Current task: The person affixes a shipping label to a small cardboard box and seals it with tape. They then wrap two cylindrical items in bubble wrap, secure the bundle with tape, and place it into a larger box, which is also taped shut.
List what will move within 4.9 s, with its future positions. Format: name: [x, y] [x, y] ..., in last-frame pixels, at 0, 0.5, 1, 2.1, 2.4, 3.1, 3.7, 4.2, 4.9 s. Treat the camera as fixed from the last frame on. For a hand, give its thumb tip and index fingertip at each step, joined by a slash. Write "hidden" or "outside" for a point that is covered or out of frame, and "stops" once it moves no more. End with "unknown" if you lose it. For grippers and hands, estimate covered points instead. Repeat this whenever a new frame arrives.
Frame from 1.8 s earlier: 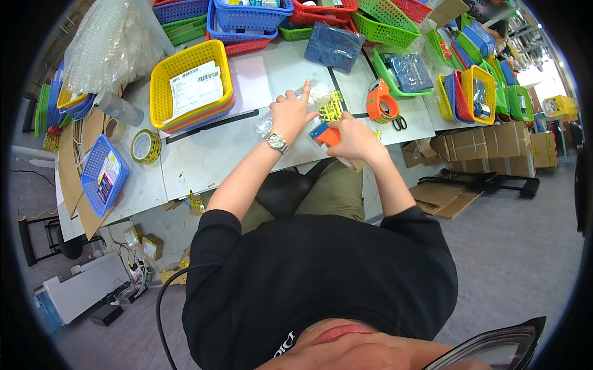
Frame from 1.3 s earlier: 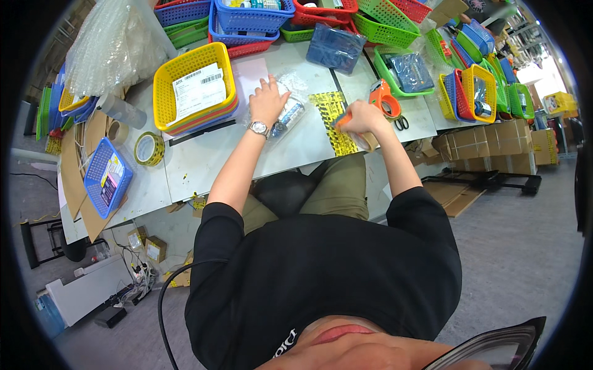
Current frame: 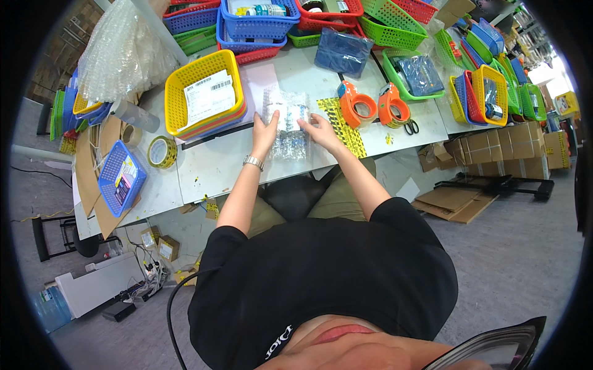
bubble-wrapped pair of bottles: [287, 122] [300, 121] [296, 119] [298, 122] [296, 124] [301, 122] [300, 120] [296, 116] [298, 124]
left hand: [280, 113]/[261, 113] [301, 143]/[283, 108] [299, 139]/[281, 103] [275, 124]/[272, 112] [284, 127]/[279, 106] [289, 116]/[279, 102] [283, 144]/[285, 126] [284, 123]/[279, 114] [286, 123]/[291, 114]
right hand: [301, 123]/[310, 113] [320, 133]/[332, 102] [318, 137]/[315, 125] [320, 115]/[320, 110] [309, 120]/[315, 109] [322, 123]/[319, 120] [320, 129]/[319, 117] [314, 115]/[315, 100] [312, 117]/[305, 114]

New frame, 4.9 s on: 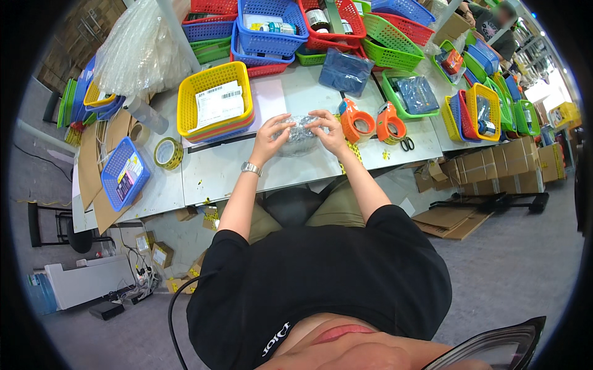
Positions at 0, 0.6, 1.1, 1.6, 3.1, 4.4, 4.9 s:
bubble-wrapped pair of bottles: [300, 135] [303, 132] [307, 133] [293, 130] [308, 142] [311, 129] [308, 127]
orange tape dispenser with blue guard: [357, 122] [357, 122] [352, 110] [313, 126] [318, 135] [321, 166] [354, 140]
left hand: [289, 134]/[294, 125] [294, 136]/[296, 128] [299, 140]/[300, 132] [301, 138]/[299, 131] [311, 146]/[302, 142] [303, 128]/[302, 121] [310, 138]/[298, 116]
right hand: [313, 130]/[308, 126] [317, 132]/[313, 114] [343, 125]/[361, 101] [305, 117]/[312, 107] [319, 138]/[324, 117] [320, 173]/[323, 153] [346, 137]/[353, 128]

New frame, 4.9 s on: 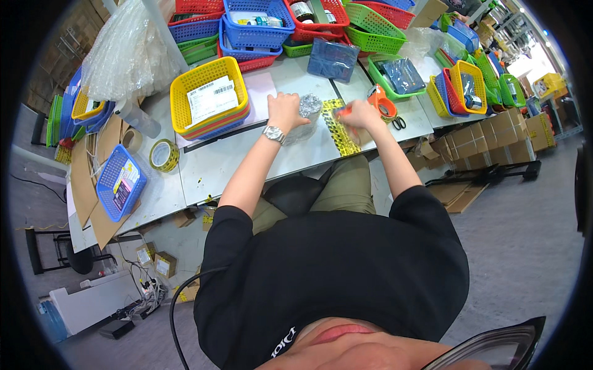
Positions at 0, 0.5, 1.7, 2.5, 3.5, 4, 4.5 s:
bubble-wrapped pair of bottles: [304, 115] [299, 114] [290, 131] [295, 126] [297, 123] [296, 128] [298, 132]
orange tape dispenser with blue guard: [350, 122] [357, 111] stops
left hand: [307, 125]/[293, 104] [302, 126]/[290, 95] [294, 146]/[277, 118] [308, 139]/[306, 131] [291, 139]/[287, 131] [260, 118]/[272, 120] [283, 131]/[276, 129]
right hand: [342, 121]/[347, 113] [327, 129]/[345, 109] [297, 121]/[290, 110] [301, 111]/[301, 108] [308, 134]/[304, 120] [334, 122]/[331, 117] [312, 128]/[320, 124]

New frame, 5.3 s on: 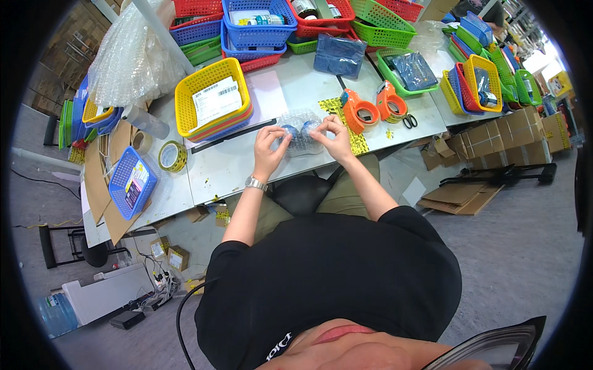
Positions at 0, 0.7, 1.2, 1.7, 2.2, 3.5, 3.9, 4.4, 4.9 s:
orange tape dispenser with blue guard: [359, 111] [359, 111] [359, 111] [359, 111] [360, 109] [312, 129] [357, 135] [337, 117] [331, 130]
left hand: [289, 138]/[284, 134] [291, 126]/[298, 120] [294, 130]/[296, 122] [293, 144]/[293, 128] [292, 139]/[301, 121] [306, 140]/[282, 119] [293, 127]/[282, 118] [316, 150]/[313, 140] [318, 138]/[297, 119]
right hand: [310, 136]/[317, 133] [314, 128]/[310, 122] [315, 123]/[311, 118] [315, 137]/[309, 122] [336, 114]/[350, 95] [295, 129]/[302, 111] [363, 143]/[354, 111] [344, 118]/[340, 92] [331, 140]/[330, 114]

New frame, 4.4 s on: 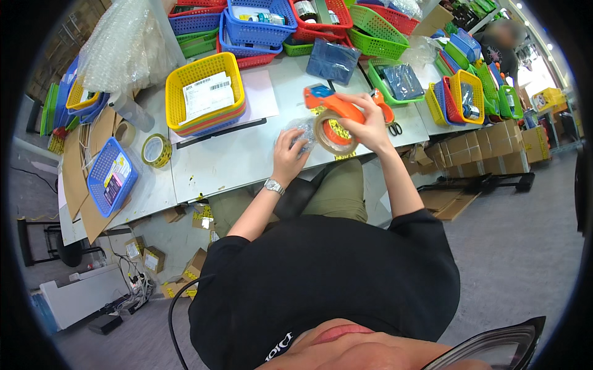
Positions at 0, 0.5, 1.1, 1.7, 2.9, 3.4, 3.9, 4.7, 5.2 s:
bubble-wrapped pair of bottles: [302, 135] [298, 134] [300, 119] [293, 122] [293, 125] [285, 116] [281, 115] [280, 88] [280, 88]
orange tape dispenser with blue guard: [335, 119] [327, 132] [334, 151] [321, 149] [344, 115] stops
dark blue plastic-wrapped packet: [333, 62] [333, 62] [333, 62] [333, 62] [333, 62] [333, 62] [333, 62] [326, 65] [308, 70]
left hand: [306, 152]/[305, 141] [310, 139]/[291, 119] [296, 130]/[292, 110] [312, 111]/[289, 97] [278, 103]/[268, 104] [277, 115]/[256, 100] [278, 123]/[258, 108] [216, 185]/[217, 183] [136, 206]/[135, 206]
right hand: [341, 121]/[339, 96] [326, 142]/[325, 116] [337, 165]/[332, 139] [325, 168]/[321, 140] [312, 128]/[328, 111] [291, 120]/[297, 112] [288, 118]/[292, 122] [336, 68]/[341, 67] [292, 109]/[292, 92]

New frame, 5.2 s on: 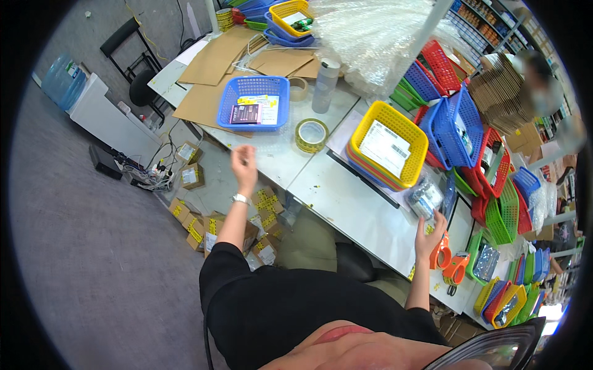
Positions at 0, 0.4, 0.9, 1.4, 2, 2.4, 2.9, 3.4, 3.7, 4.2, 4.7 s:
brown cardboard box: [213, 57] [213, 57] [215, 57] [216, 56] [166, 86] [215, 146] [399, 225] [399, 224] [398, 233] [426, 254] [419, 242]
left hand: [250, 149]/[248, 147] [207, 98]/[207, 99] [208, 80]/[212, 85] [228, 80]/[218, 73] [123, 124]/[117, 126] [125, 204]/[123, 196] [340, 189]/[340, 183] [355, 189]/[350, 186] [358, 186]/[357, 184] [399, 259]/[416, 232] [399, 254]/[406, 244]
right hand: [422, 219]/[434, 211] [339, 216]/[345, 201] [316, 222]/[329, 195] [317, 223]/[331, 196] [313, 217]/[327, 192] [381, 214]/[381, 163] outside [441, 219]/[451, 217] [433, 227]/[444, 221] [449, 239]/[462, 224] [422, 235]/[441, 216]

